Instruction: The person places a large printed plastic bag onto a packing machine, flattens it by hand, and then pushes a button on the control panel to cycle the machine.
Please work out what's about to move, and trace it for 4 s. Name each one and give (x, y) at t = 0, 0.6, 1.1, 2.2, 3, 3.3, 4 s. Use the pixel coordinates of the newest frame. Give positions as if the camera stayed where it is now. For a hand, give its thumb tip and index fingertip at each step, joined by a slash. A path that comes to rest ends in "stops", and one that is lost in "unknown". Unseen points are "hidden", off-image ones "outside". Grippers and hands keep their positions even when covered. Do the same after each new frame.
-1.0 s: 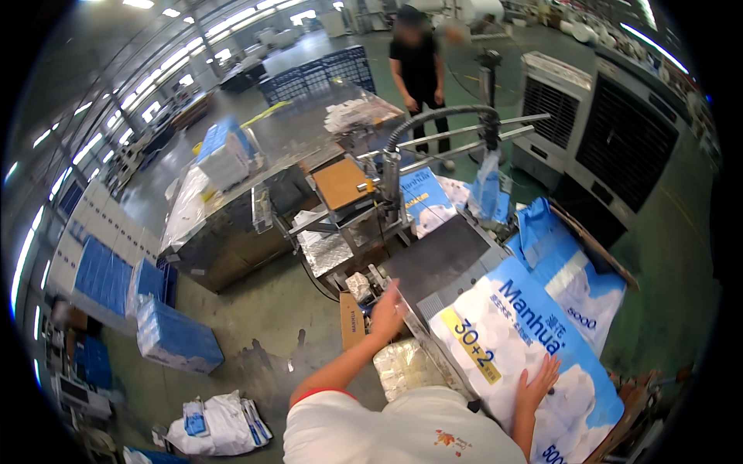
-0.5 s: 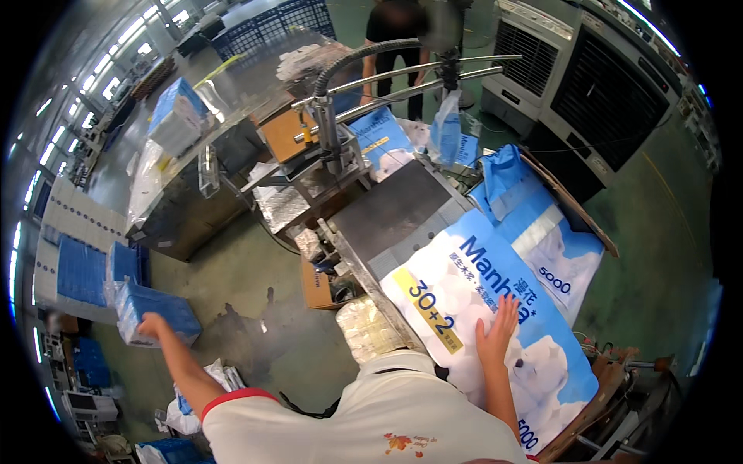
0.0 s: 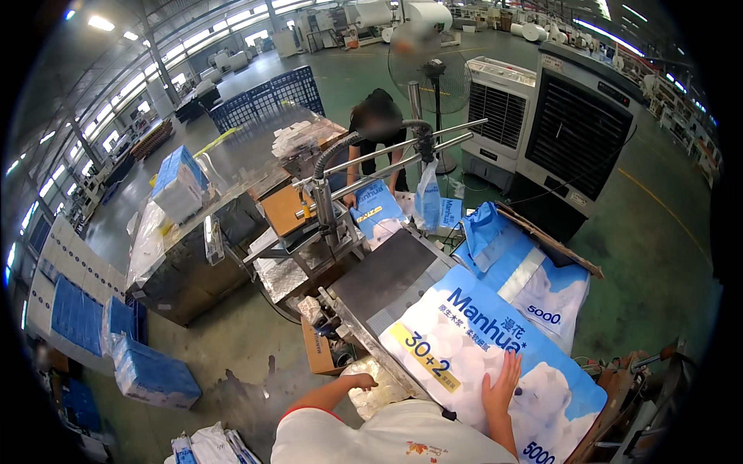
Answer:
blue and white printed plastic bag: (497, 362) (492, 367) (418, 304) (383, 214) stops
left hand: (377, 385)/(373, 388) (357, 411)/(358, 408) (367, 402)/(370, 400) (372, 406)/(375, 404) (378, 404)/(378, 404) (382, 405)/(380, 406) (411, 395)/(405, 395)
right hand: (489, 379)/(509, 356) (483, 393)/(501, 374) (472, 393)/(486, 375) (491, 398)/(506, 386) unknown

